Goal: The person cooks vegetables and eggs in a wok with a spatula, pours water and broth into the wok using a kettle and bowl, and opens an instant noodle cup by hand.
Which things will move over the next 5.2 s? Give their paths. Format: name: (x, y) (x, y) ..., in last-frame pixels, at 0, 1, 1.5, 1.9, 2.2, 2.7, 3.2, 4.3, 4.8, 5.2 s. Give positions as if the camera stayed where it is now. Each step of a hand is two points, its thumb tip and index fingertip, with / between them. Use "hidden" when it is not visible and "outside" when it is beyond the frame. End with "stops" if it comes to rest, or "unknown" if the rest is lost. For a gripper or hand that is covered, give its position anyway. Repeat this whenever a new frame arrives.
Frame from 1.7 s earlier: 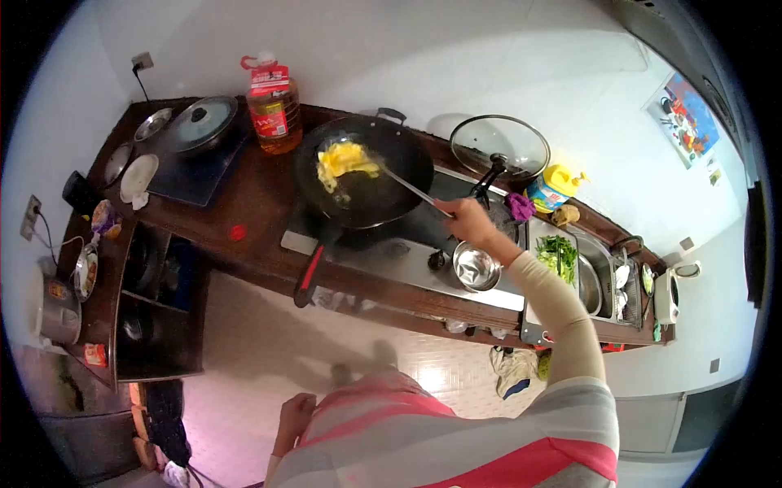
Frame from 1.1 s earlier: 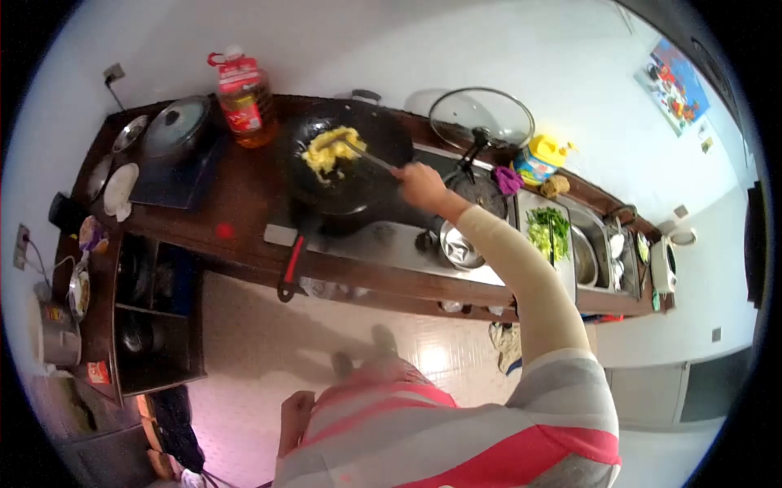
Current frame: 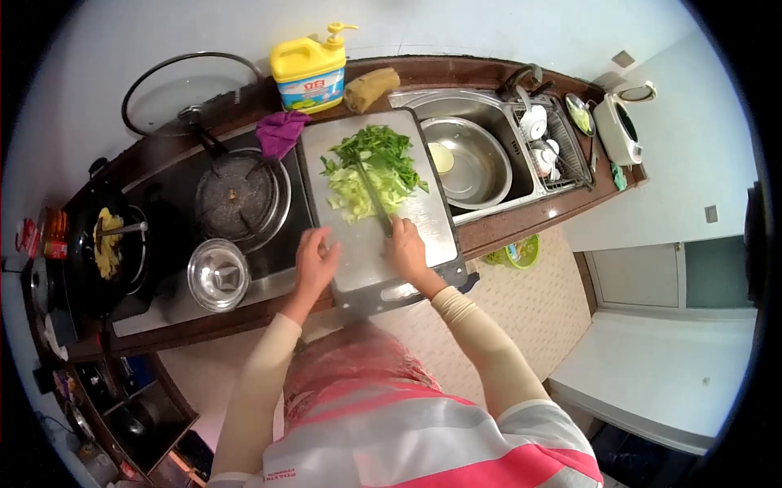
pale green chopped vegetables: (364, 193) (379, 203) (374, 222) (376, 220) (371, 225) (366, 212) hidden (113, 248) (111, 265) (111, 265)
pair of dark chopsticks: (374, 195) (425, 195) (347, 135) (466, 178) (448, 181) stops
left hand: (336, 244)/(329, 230) (388, 208)/(379, 193) (383, 236)/(358, 201) (393, 227)/(364, 192) (377, 226)/(353, 195) (368, 206)/(367, 193) (374, 193)/(368, 176) (61, 275)/(59, 257) (307, 340)/(306, 333) (377, 275)/(361, 241)
right hand: (386, 242)/(394, 217) (447, 243)/(450, 216) (398, 163)/(386, 142) (479, 207)/(479, 195) (468, 198)/(470, 185) (377, 213)/(378, 200) (394, 201)/(385, 182) (72, 231)/(61, 241) (396, 236)/(394, 227) (387, 221)/(383, 206)

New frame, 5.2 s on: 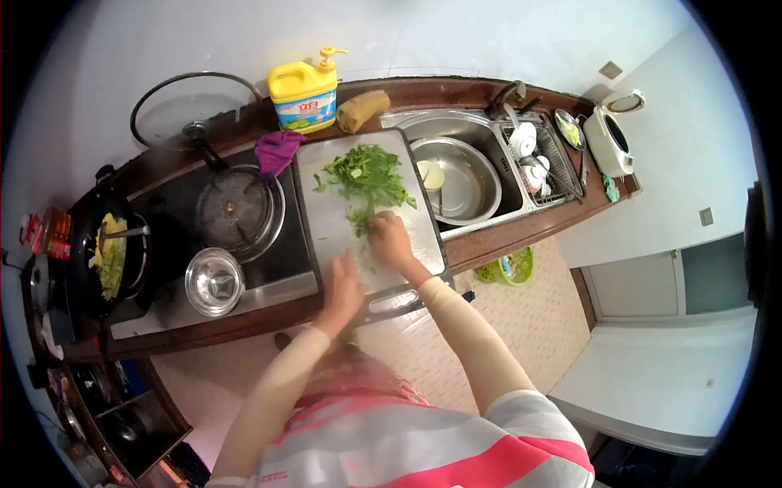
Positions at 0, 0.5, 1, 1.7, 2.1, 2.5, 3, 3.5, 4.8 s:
metal spatula: (127, 233) (127, 233) (127, 233) (113, 243) (100, 263) (118, 251) (103, 226) (95, 254) (90, 248)
scrambled eggs: (108, 232) (108, 232) (108, 232) (108, 232) (108, 232) (109, 237) (97, 248) (105, 232) (102, 231)
pale green chopped vegetables: (112, 265) (112, 265) (112, 265) (112, 265) (104, 281) (99, 282) (93, 282) (97, 278) (86, 273)
left hand: (365, 286)/(350, 253) (368, 250)/(366, 240) (249, 261)/(242, 259) (83, 266)/(83, 267) (53, 286)/(53, 285) (56, 381)/(54, 377) (119, 426)/(116, 422) (124, 418)/(122, 415) (130, 406)/(130, 402)
right hand: (375, 235)/(372, 221) (385, 255)/(382, 248) (340, 235)/(333, 229) (128, 249)/(121, 240) (111, 263)/(102, 258) (131, 243)/(121, 239) (106, 207)/(101, 209) (102, 257)/(96, 253) (97, 248)/(91, 243)

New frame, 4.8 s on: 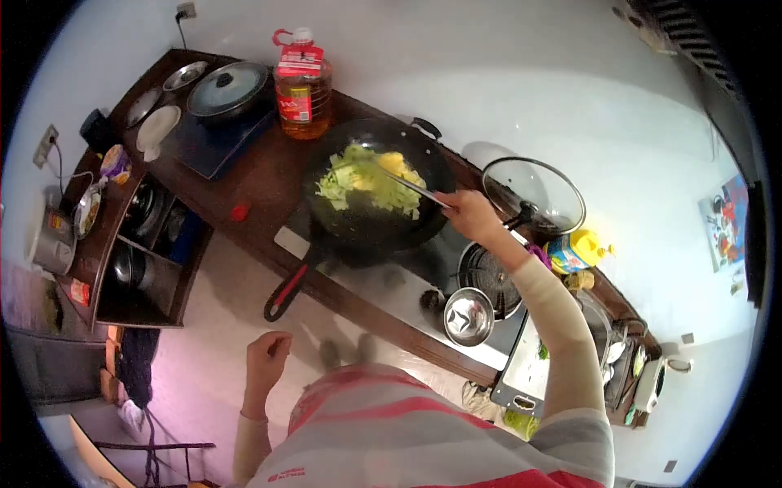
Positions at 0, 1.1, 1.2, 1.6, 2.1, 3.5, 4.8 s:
metal spatula: (411, 185) (457, 218) (442, 237) (403, 187) (432, 210) (436, 230) (438, 192)
scrambled eggs: (390, 167) (398, 207) (400, 199) (391, 183) (395, 184) (398, 198) (385, 190)
pale green chopped vegetables: (360, 184) (377, 213) (377, 209) (372, 189) (368, 193) (363, 197) (371, 192)
left hand: (287, 342)/(288, 337) (290, 359)/(290, 354) (292, 354)/(292, 350) (298, 357)/(299, 353) (294, 357)/(296, 353) (312, 395)/(312, 393) unknown
right hand: (448, 212)/(436, 195) (504, 233)/(486, 220) (497, 252)/(480, 239) (429, 218)/(419, 195) (472, 238)/(459, 223) (491, 249)/(474, 237) (459, 209)/(445, 194)

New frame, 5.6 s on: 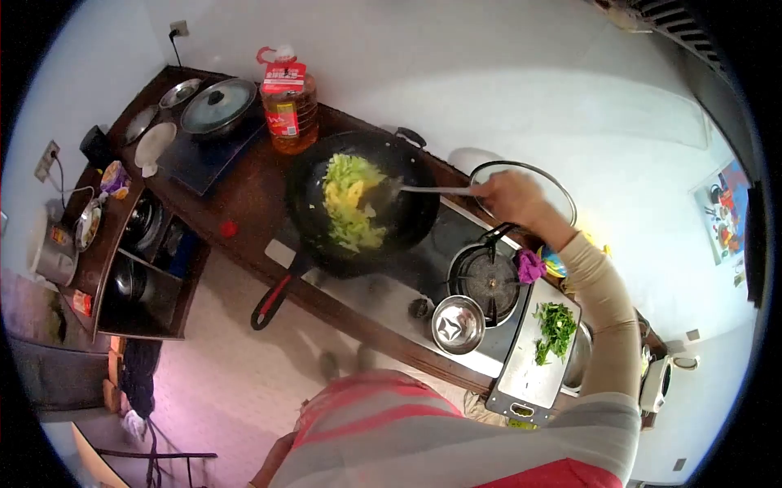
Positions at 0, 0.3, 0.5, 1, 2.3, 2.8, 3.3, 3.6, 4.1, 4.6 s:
metal spatula: (430, 190) (407, 181) (448, 218) (389, 189) (424, 233) (421, 203) (421, 205) (413, 212) (415, 228) (406, 203)
scrambled eggs: (346, 195) (343, 195) (347, 194) (352, 197) (365, 210) (365, 221) (373, 219) (368, 212) (358, 197) (361, 206)
pale green chopped vegetables: (353, 205) (349, 205) (349, 208) (339, 187) (361, 191) (358, 194) (358, 194) (359, 195) (358, 191) (356, 202)
right hand: (498, 201)/(475, 193) (461, 198)/(446, 188) (503, 220)/(488, 213) (422, 218)/(411, 203) (480, 259)/(460, 233) (477, 241)/(456, 211) (470, 240)/(449, 212) (472, 243)/(447, 216) (479, 252)/(453, 226) (454, 239)/(435, 210)

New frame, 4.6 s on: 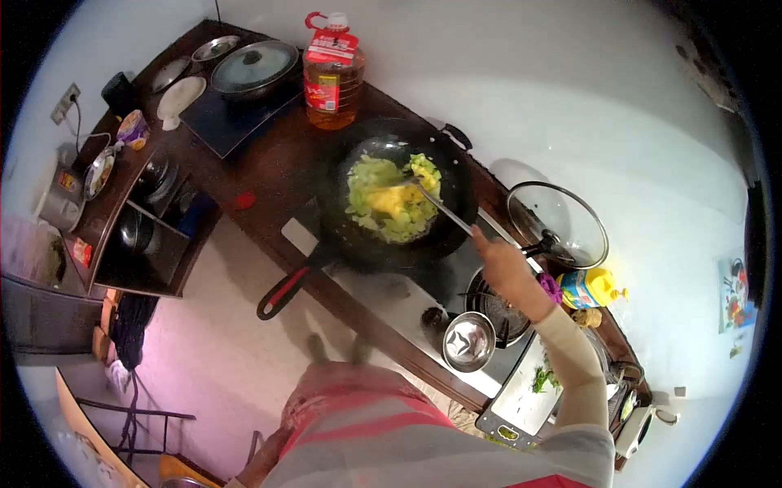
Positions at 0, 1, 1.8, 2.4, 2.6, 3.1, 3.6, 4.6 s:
metal spatula: (442, 207) (431, 256) (402, 224) stops
red bottle cap: (244, 200) (244, 200) (244, 200) (306, 43) (334, 10) (340, 16) (339, 16) (325, 9)
right hand: (488, 259)/(475, 224) (446, 315)/(440, 281) (242, 194)/(244, 184) (289, 47)/(304, 36) (327, 12)/(337, 3) (336, 22)/(335, 10) (325, 16)/(344, 16) (321, 4)/outside

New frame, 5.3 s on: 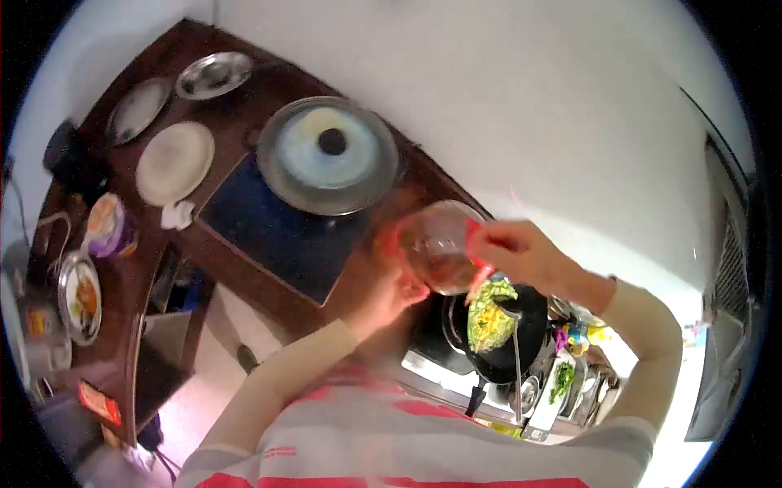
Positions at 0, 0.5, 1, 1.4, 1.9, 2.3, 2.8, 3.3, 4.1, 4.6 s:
red bottle cap: (477, 234) (279, 467) (170, 386) hidden hidden hidden hidden hidden hidden hidden
large cooking oil bottle: (436, 248) (315, 382) (198, 368) hidden hidden hidden hidden hidden hidden hidden
black electric kettle: (76, 160) (76, 160) (76, 160) (76, 160) (76, 160) (76, 160) (76, 160) (74, 158) (46, 147) (215, 326)
left hand: (396, 260)/(414, 266) (254, 400)/(288, 396) (190, 389)/(187, 378) (187, 377)/(188, 377) (198, 381)/(201, 382) (202, 385)/(206, 385) (212, 415)/(215, 415) (168, 399)/(175, 399) (144, 357)/(150, 363) (157, 372)/(157, 374)
right hand: (476, 250)/(480, 258) outside (174, 410)/(179, 406) (173, 387)/(174, 382) (187, 382)/(189, 378) (193, 386)/(195, 383) (142, 381)/(140, 376) (67, 169)/(77, 155) (56, 149)/(65, 134) (244, 446)/(276, 431)

